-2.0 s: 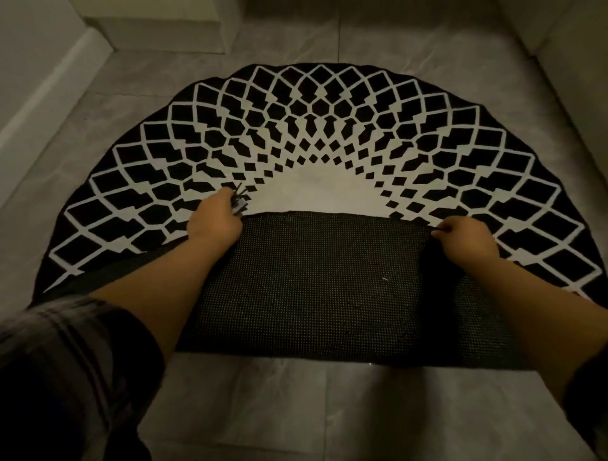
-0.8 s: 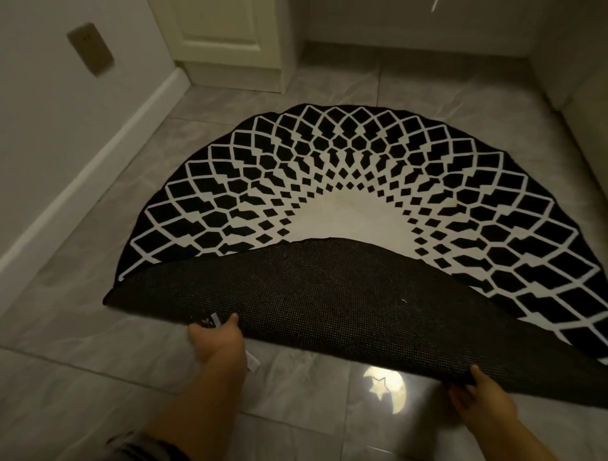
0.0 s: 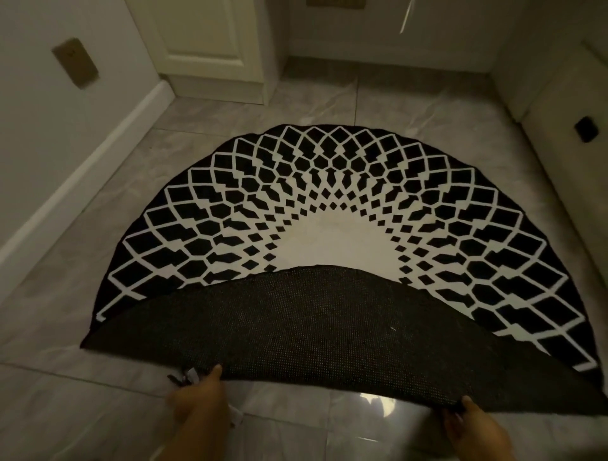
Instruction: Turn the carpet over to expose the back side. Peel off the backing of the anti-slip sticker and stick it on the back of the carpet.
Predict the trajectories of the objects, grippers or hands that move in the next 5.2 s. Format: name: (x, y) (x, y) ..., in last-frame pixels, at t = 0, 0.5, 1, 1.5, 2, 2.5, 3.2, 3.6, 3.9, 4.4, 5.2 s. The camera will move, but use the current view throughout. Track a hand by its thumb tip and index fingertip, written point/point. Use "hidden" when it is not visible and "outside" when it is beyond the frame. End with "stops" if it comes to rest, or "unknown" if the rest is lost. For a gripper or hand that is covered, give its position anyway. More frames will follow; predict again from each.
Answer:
bunch of anti-slip sticker strips: (223, 349) (260, 342) (284, 346) (300, 346) (305, 357) (308, 358) (298, 352) (295, 339) (293, 341) (296, 334) (297, 337)
black anti-slip sticker strip: hidden hidden hidden hidden hidden hidden (332, 310) (320, 309) (320, 314) (324, 331) (328, 332)

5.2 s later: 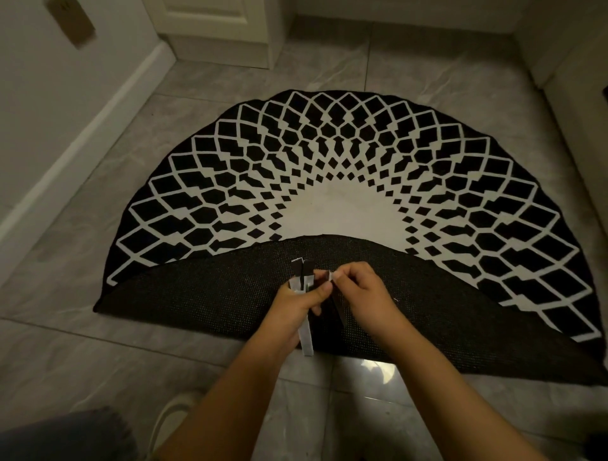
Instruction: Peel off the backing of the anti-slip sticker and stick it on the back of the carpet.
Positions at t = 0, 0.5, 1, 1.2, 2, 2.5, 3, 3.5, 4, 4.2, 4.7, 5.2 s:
bunch of anti-slip sticker strips: (302, 298) (295, 305) (294, 306) (299, 304) (316, 280) (287, 275) (273, 279) (236, 262) (226, 255) stops
black anti-slip sticker strip: (333, 295) (321, 275) (332, 274) (327, 287) (337, 291) (334, 281) (324, 276) (275, 255) (260, 259) stops
white sticker backing papers: hidden (343, 271) (381, 280) (377, 294) (370, 278) (385, 273) (377, 270) (318, 249) (293, 250) (291, 250) (290, 251) (297, 249)
left hand: (329, 287)/(329, 276) (304, 269)/(309, 263) (299, 269)/(303, 265) (314, 272)/(317, 266) (339, 298)/(337, 283) (313, 276)/(314, 266) (296, 278)/(297, 274) (255, 259)/(253, 257) (238, 256)/(236, 256) (239, 259)/(239, 261) (240, 262)/(240, 261) (241, 256)/(235, 256)
right hand: (338, 272)/(333, 279) (359, 267)/(346, 267) (407, 258)/(400, 260) (398, 246)/(391, 252) (337, 283)/(343, 288) (356, 275)/(355, 279) (349, 269)/(349, 272) (293, 251)/(300, 256) (277, 254)/(281, 259) (276, 254)/(279, 258) (276, 255)/(281, 260) (285, 250)/(291, 252)

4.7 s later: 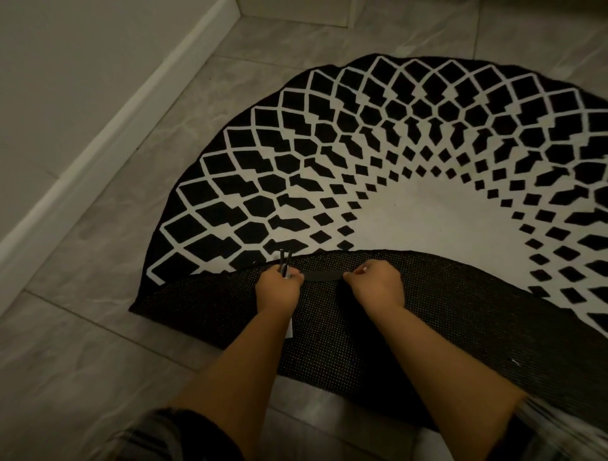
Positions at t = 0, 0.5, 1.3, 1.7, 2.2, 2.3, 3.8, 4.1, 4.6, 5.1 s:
bunch of anti-slip sticker strips: (284, 266) (282, 263) (384, 312) (382, 337) (381, 346) (386, 343) (403, 314) (412, 319) (405, 317) (404, 321)
black anti-slip sticker strip: hidden hidden (404, 327) (396, 331) (400, 345) (405, 341) (446, 342) (451, 348) (455, 357) (456, 362)
white sticker backing papers: (365, 269) (377, 269) hidden hidden hidden (474, 358) (528, 340) (528, 341) (519, 341) (487, 364)
left hand: (300, 273)/(300, 273) (302, 267)/(295, 267) (393, 266)/(403, 275) (373, 287)/(379, 296) (363, 277)/(384, 297) (358, 271)/(392, 297) (450, 331)/(447, 314) (457, 346)/(451, 320) (448, 333)/(448, 320) (447, 330)/(448, 325)
right hand: (347, 271)/(352, 278) (360, 268)/(368, 272) (406, 353)/(415, 334) (427, 363)/(430, 366) (422, 354)/(420, 363) (432, 352)/(427, 362) (460, 320)/(464, 317) (461, 324)/(465, 325) (463, 322)/(460, 329) (488, 313)/(483, 322)

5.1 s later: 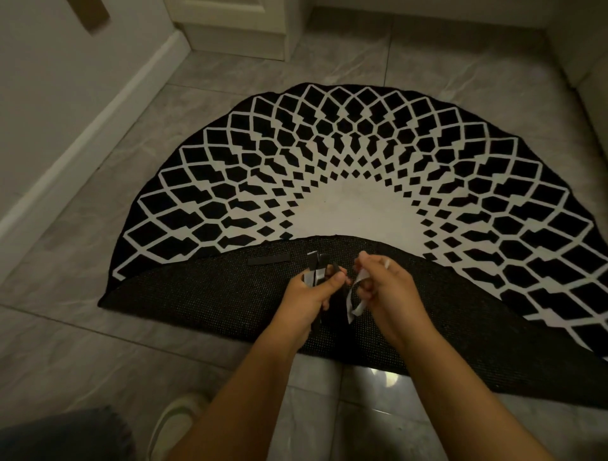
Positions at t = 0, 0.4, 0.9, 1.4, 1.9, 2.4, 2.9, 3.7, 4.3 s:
bunch of anti-slip sticker strips: (313, 274) (316, 280) (305, 280) (316, 276) (321, 280) (299, 271) (298, 252) (312, 243) (317, 242)
black anti-slip sticker strip: (345, 294) (342, 292) (346, 286) (343, 287) (348, 288) (354, 275) (342, 262) (340, 255) (340, 256)
white sticker backing papers: (360, 289) (363, 286) (390, 286) (380, 267) (375, 271) (409, 265) (389, 258) (373, 251) (373, 249)
left hand: (340, 275)/(344, 273) (343, 278)/(343, 281) (327, 269)/(333, 268) (342, 284)/(340, 274) (344, 292)/(345, 282) (324, 274)/(326, 274) (322, 261)/(317, 256) (323, 251)/(317, 252) (326, 250)/(314, 249)
right hand: (359, 257)/(356, 263) (350, 272)/(341, 265) (400, 254)/(384, 257) (352, 266)/(358, 282) (355, 281)/(358, 290) (384, 265)/(383, 270) (362, 261)/(365, 268) (358, 254)/(360, 261) (357, 254)/(363, 261)

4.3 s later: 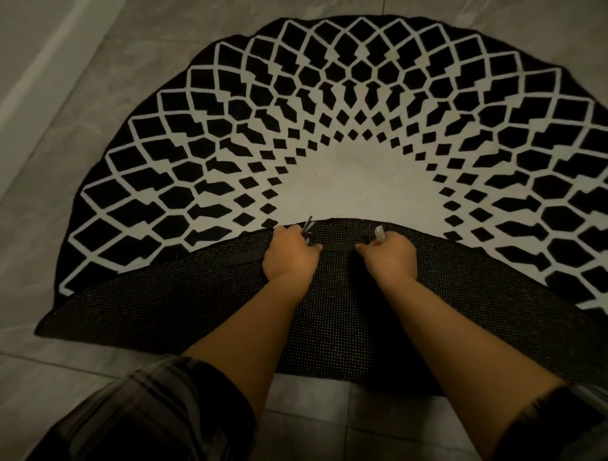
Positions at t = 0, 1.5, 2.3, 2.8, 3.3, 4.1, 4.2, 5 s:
bunch of anti-slip sticker strips: (308, 230) (323, 306) (304, 313) (314, 325) (315, 326) (317, 316) (316, 315) (323, 342)
black anti-slip sticker strip: hidden (344, 311) (376, 312) (370, 310) (364, 314) (360, 326) (359, 325) (364, 301)
white sticker backing papers: (380, 234) (376, 302) (419, 298) (418, 296) (415, 297) (412, 288) (410, 287) (444, 294)
left hand: (320, 239)/(305, 238) (336, 262)/(351, 268) (300, 266)/(317, 270) (347, 285)/(348, 286) (350, 288)/(361, 286) (357, 305)/(363, 293) (350, 302)/(357, 291) (330, 292)/(340, 287)
right hand: (361, 241)/(369, 249) (340, 313)/(343, 314) (371, 295)/(373, 305) (364, 294)/(371, 308) (368, 295)/(368, 305) (373, 302)/(377, 312) (374, 303)/(374, 310) (440, 265)/(430, 270)

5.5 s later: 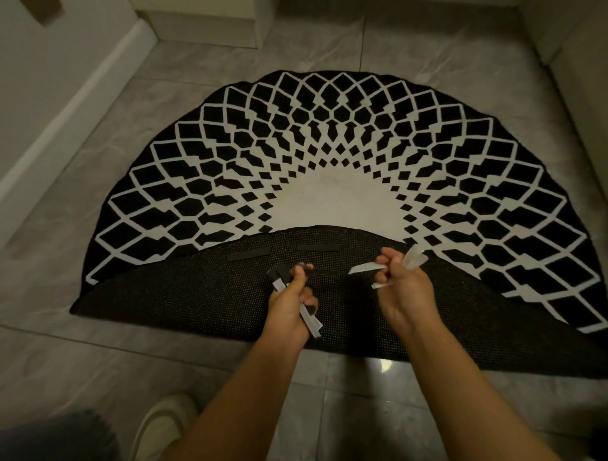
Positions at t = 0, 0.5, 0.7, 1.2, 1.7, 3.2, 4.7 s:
bunch of anti-slip sticker strips: (298, 305) (294, 292) (313, 270) (321, 278) (306, 271) (362, 240) (295, 278)
black anti-slip sticker strip: (328, 273) (322, 280) (334, 284) (343, 288) (353, 279) (389, 256) (393, 258)
white sticker backing papers: (391, 266) (400, 255) (372, 258) (362, 268) (404, 267) (424, 253) (378, 291)
left hand: (300, 267)/(310, 267) (312, 264)/(320, 261) (332, 276)/(338, 266) (340, 292)/(342, 277) (325, 274)/(325, 279) (369, 251)/(365, 251) (294, 245)/(306, 249)
right hand: (392, 259)/(382, 250) (380, 248)/(375, 254) (347, 265)/(349, 274) (344, 283)/(346, 287) (379, 279)/(382, 281) (404, 257)/(416, 269) (352, 300)/(350, 301)

